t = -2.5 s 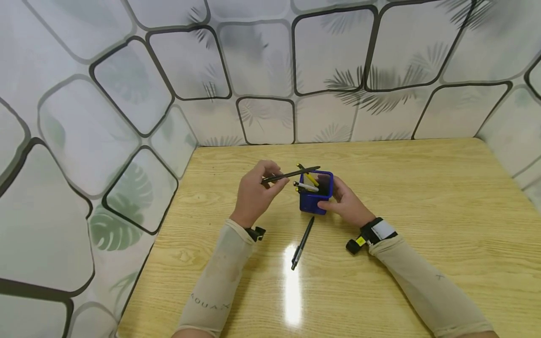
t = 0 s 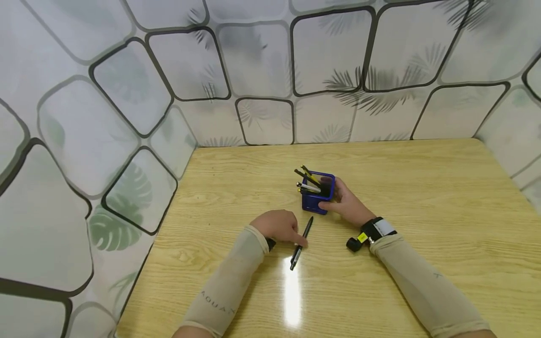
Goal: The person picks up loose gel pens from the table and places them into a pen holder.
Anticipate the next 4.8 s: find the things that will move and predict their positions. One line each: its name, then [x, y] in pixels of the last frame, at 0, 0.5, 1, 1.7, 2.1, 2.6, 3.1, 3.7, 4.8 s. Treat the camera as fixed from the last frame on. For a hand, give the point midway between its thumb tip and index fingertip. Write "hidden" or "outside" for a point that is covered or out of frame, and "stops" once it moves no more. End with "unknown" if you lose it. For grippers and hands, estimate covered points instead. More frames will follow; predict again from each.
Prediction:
dark gel pen with silver clip: [302, 243] [298, 240] [297, 245] [301, 247] [302, 211] [295, 181] [287, 174] [293, 174] [311, 176]
blue square pen holder: [318, 192] [318, 192] [319, 192] [318, 193] [318, 193] [318, 193] [317, 190] [314, 191] [305, 193]
left hand: [298, 243] [296, 243] [293, 222] [298, 248] [300, 213] [287, 185] [285, 176] [288, 174] [284, 161]
right hand: [319, 190] [320, 190] [320, 190] [320, 190] [320, 189] [319, 190] [319, 187] [316, 188] [309, 189]

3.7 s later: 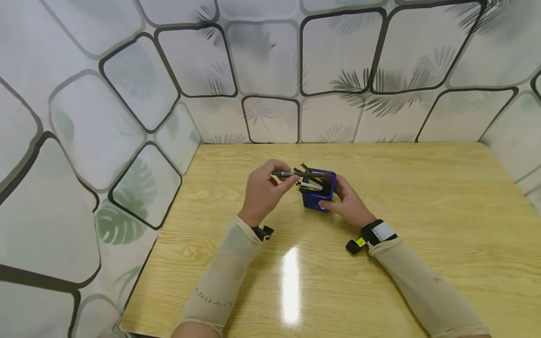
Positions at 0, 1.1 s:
dark gel pen with silver clip: [298, 174] [316, 176]
left hand: [294, 174] [291, 161]

